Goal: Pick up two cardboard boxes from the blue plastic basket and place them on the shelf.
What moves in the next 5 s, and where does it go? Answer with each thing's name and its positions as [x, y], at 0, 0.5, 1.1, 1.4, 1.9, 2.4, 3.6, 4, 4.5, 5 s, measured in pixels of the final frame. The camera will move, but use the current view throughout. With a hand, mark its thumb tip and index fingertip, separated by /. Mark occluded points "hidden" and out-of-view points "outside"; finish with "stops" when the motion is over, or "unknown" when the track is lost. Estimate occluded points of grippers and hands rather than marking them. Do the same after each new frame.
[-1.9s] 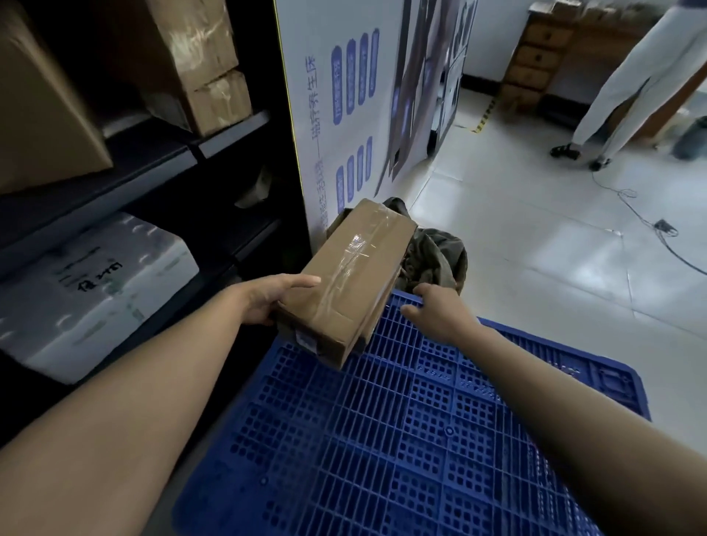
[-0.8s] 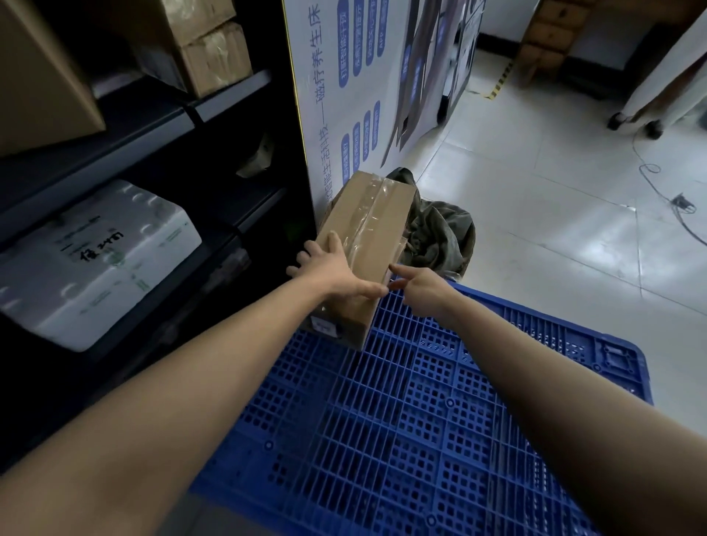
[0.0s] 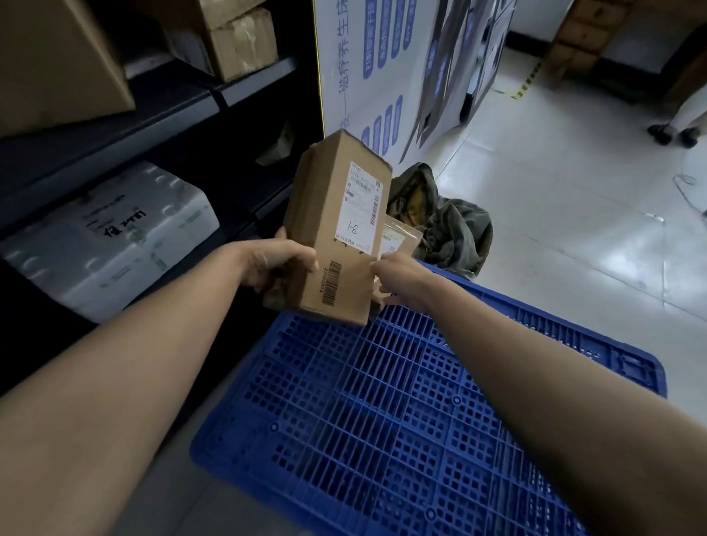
long cardboard box with barcode and end sticker: [336, 228] [291, 234] [296, 246] [306, 251] [248, 200] hidden hidden hidden hidden hidden
cardboard box with yellow-marked label and scribble: [397, 245] [372, 259] [375, 258] [380, 254] [360, 205] outside hidden hidden hidden hidden
left hand: [320, 270]/[304, 236] [276, 259]/[283, 262] [284, 253]/[288, 261] [289, 255]/[296, 263] [219, 209]/[238, 223] unknown
right hand: [374, 270]/[363, 271] [389, 264]/[395, 266] [387, 258]/[393, 272] [397, 258]/[386, 267] [381, 205]/[378, 207] unknown

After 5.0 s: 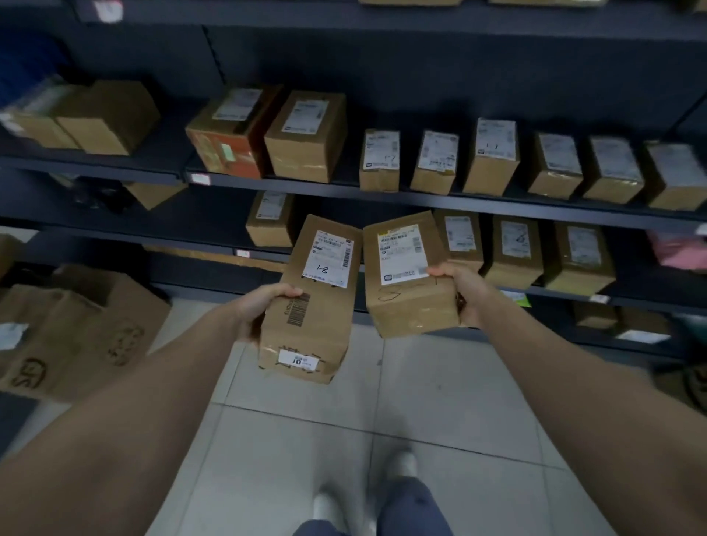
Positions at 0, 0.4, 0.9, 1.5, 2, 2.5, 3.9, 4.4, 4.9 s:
long cardboard box with barcode and end sticker: [312, 296] [313, 264] [326, 232] [337, 221] [337, 220] [333, 223] stops
cardboard box with yellow-marked label and scribble: [409, 274] [388, 258] [374, 229] [380, 232] [373, 232] [367, 234] [371, 233] [374, 232] [379, 225]
low cardboard box with white label: [272, 218] [272, 218] [272, 218] [272, 218] [272, 218] [273, 217] [284, 196] [281, 194] [281, 189]
left hand: [309, 295]/[306, 304] [311, 258]/[309, 267] [320, 225]/[321, 233] [330, 215]/[329, 221] [323, 211]/[319, 203] [272, 237]/[274, 213] [281, 222]/[288, 201] [281, 218]/[283, 198] [328, 236]/[333, 218]
right hand: [420, 273]/[420, 275] [395, 254]/[398, 260] [381, 230]/[383, 230] [387, 230]/[391, 231] [381, 220]/[392, 211] [324, 242]/[330, 215] [357, 243]/[361, 221] [365, 243]/[370, 219] [381, 236]/[381, 215]

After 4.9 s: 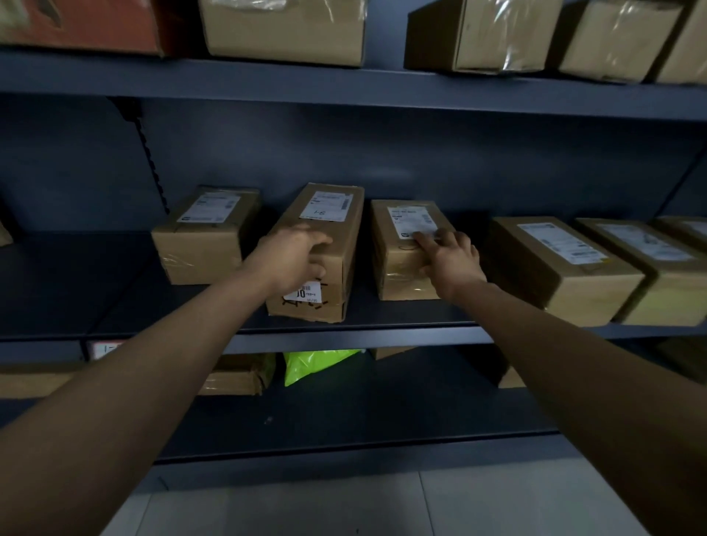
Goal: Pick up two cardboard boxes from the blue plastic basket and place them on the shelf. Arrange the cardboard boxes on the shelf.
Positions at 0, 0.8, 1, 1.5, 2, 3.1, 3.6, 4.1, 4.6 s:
long cardboard box with barcode and end sticker: [317, 251] [313, 254] [311, 249] [304, 244] [304, 244] [304, 244] hidden hidden hidden
cardboard box with yellow-marked label and scribble: [413, 248] [414, 234] [414, 235] [418, 236] [405, 233] [396, 238] stops
medium taped cardboard box with white label: [564, 267] [564, 267] [564, 267] [561, 271] [538, 261] [507, 234] stops
medium cardboard box with scribbled label: [652, 266] [652, 266] [652, 266] [652, 266] [652, 266] [664, 277] [651, 273] [623, 248] [617, 241]
medium cardboard box with yellowish tape: [685, 232] [685, 232] [685, 232] [685, 232] [685, 232] [685, 232] outside outside [694, 240]
left hand: [327, 270]/[332, 233] [340, 265]/[339, 236] [322, 261]/[334, 232] [427, 254]/[425, 226] [436, 268]/[444, 237] [593, 232]/[588, 211] [680, 294]/[673, 256] [636, 263]/[632, 227] [634, 261]/[624, 223]
right hand: [424, 265]/[416, 227] [363, 241]/[352, 240] [369, 238]/[358, 225] [501, 244]/[509, 216] [566, 283]/[559, 243] [620, 229]/[618, 203] outside [686, 265]/[685, 223] [697, 265]/[698, 218]

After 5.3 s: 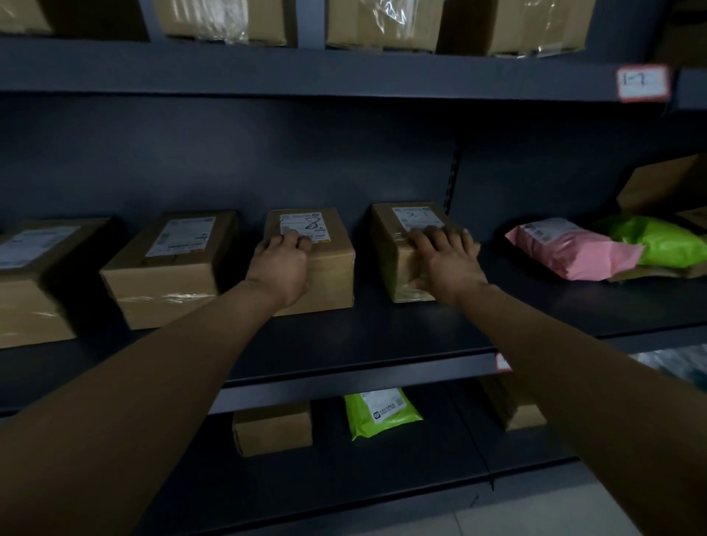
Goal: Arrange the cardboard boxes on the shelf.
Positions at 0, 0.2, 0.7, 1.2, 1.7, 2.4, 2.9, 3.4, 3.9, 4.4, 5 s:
medium cardboard box with scribbled label: [309, 259] [307, 259] [290, 214] [290, 214] [290, 214] [290, 214] [290, 214] [290, 214] hidden hidden hidden
small flat cardboard box marked 1-7: [221, 22] [221, 22] [221, 22] [221, 22] [221, 22] [221, 22] [221, 22] [241, 10] [265, 32] [274, 31] [274, 31]
small cardboard box with shiny tape: [383, 25] [383, 25] [383, 25] [383, 25] [383, 1] [368, 34] [370, 41] stops
small flat cardboard box with white label: [530, 28] [530, 28] [530, 28] [530, 28] [491, 9] [459, 33] stops
left hand: [308, 277]/[307, 236] [303, 278]/[307, 234] [353, 208]/[375, 173] outside outside [365, 4]/[379, 0] outside outside outside outside outside
right hand: [410, 280]/[412, 224] [413, 268]/[400, 231] [403, 224]/[411, 196] outside [549, 27]/outside [499, 40]/[463, 1] outside outside [269, 29]/outside outside outside

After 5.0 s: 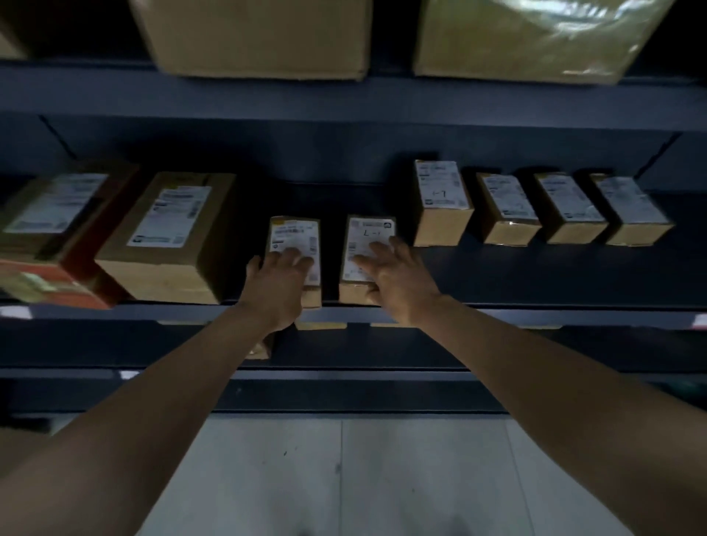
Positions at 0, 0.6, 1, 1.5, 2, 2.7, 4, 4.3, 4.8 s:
orange and brown cardboard box: [57, 234] [57, 234] [57, 234] [57, 234] [88, 229] [94, 191] [13, 206] stops
plain brown cardboard box with white label: [171, 236] [171, 236] [171, 236] [210, 239] [223, 229] [215, 191] [180, 212] stops
small cardboard box with yellow-cornered label: [294, 260] [296, 211] [293, 204] [285, 211] stops
small cardboard box with full white label: [367, 259] [356, 211] [356, 202] [352, 211] stops
left hand: [293, 292]/[310, 252] [290, 225]/[307, 203] [291, 216]/[304, 188] [104, 226]/[117, 193] [38, 252]/[64, 215] [68, 207]/[90, 171] unknown
right hand: [368, 287]/[353, 250] [364, 235]/[344, 201] [340, 223]/[334, 189] [159, 276]/[165, 218] [165, 265]/[152, 221] [196, 221]/[171, 175] unknown

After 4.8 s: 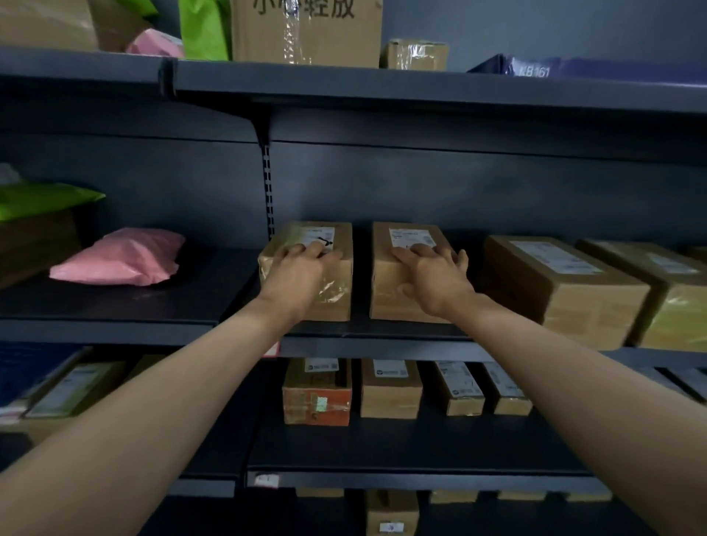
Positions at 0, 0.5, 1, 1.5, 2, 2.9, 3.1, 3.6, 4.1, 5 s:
large cardboard box with glossy tape and black mark: [308, 270] [308, 261] [307, 254] [308, 253] [308, 253] [308, 253] [308, 253] hidden hidden hidden
large plain cardboard box with white label: [413, 271] [402, 259] [408, 255] [399, 255] [399, 255] [399, 255] [399, 255] hidden hidden hidden
large brown cardboard box with white label: [566, 288] [566, 288] [566, 288] [566, 288] [560, 290] [506, 261] [499, 259] stops
large cardboard box wrapped in shiny yellow tape: [657, 290] [657, 290] [657, 290] [657, 290] [667, 293] [609, 262] [606, 261] [598, 262] stops
left hand: [298, 279]/[341, 241] [307, 264]/[342, 232] [302, 262]/[334, 228] [474, 260]/[487, 217] [588, 313]/[600, 266] [522, 273]/[537, 237] [518, 268]/[531, 235] outside outside outside
right hand: [398, 284]/[393, 244] [395, 268]/[389, 234] [394, 264]/[393, 228] [520, 257]/[512, 223] [676, 316]/[655, 261] [602, 276]/[587, 234] [597, 275]/[585, 233] outside outside outside

